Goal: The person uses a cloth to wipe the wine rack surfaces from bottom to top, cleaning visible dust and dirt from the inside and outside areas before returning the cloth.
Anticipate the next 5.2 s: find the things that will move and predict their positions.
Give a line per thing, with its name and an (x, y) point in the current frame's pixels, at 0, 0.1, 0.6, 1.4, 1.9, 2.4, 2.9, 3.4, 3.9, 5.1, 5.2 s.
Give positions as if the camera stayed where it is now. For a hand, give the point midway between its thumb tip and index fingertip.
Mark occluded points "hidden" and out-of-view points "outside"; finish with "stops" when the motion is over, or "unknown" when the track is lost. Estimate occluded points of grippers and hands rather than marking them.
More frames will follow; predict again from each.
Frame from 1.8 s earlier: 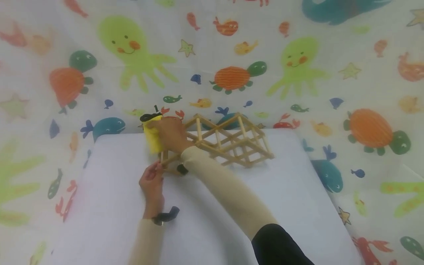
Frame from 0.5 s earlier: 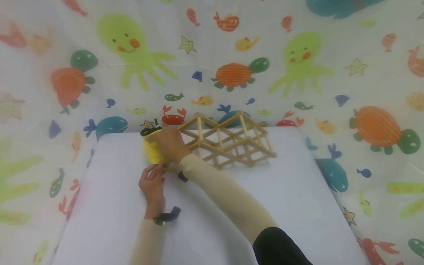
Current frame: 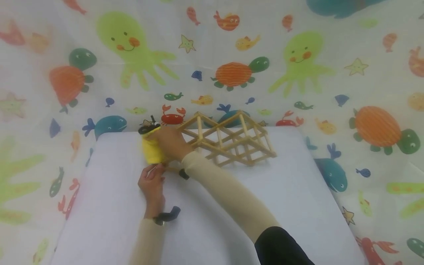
yellow cloth with black trim: (152, 145) (153, 149) (164, 131) (157, 126) (154, 142) (161, 139) (179, 128) (199, 92) (209, 119) (192, 141) (192, 141)
right hand: (147, 138) (149, 143) (161, 123) (157, 121) (155, 131) (156, 129) (174, 118) (199, 94) (210, 122) (193, 134) (192, 133)

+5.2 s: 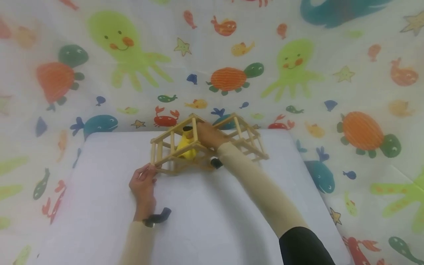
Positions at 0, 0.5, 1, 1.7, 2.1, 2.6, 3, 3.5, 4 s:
yellow cloth with black trim: (187, 145) (185, 146) (186, 147) (187, 147) (202, 144) (210, 141) (210, 140) (236, 114) (257, 125)

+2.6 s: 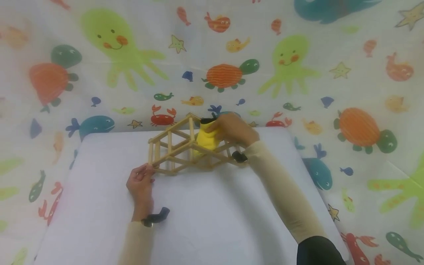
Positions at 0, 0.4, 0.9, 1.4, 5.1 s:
yellow cloth with black trim: (207, 138) (206, 137) (231, 111) (253, 121) (242, 151)
right hand: (206, 131) (206, 131) (237, 111) (258, 120) (242, 142)

